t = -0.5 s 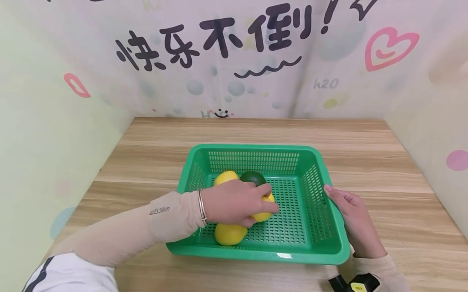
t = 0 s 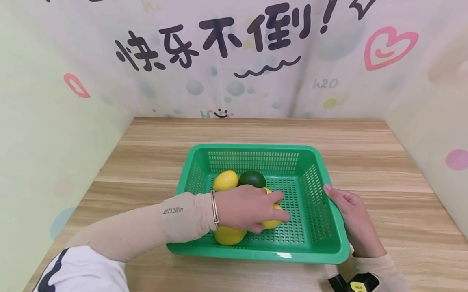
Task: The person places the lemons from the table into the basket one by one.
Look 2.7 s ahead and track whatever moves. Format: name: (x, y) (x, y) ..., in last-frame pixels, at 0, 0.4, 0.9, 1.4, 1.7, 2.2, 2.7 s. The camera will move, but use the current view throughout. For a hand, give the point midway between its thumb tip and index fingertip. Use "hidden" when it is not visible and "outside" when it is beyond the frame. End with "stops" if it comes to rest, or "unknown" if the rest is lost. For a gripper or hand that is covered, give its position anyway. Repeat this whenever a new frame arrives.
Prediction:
yellow lemon: (271, 216) (274, 217) (274, 221) (273, 225) stops
left hand: (273, 223) (276, 223) (275, 226) (274, 232) stops

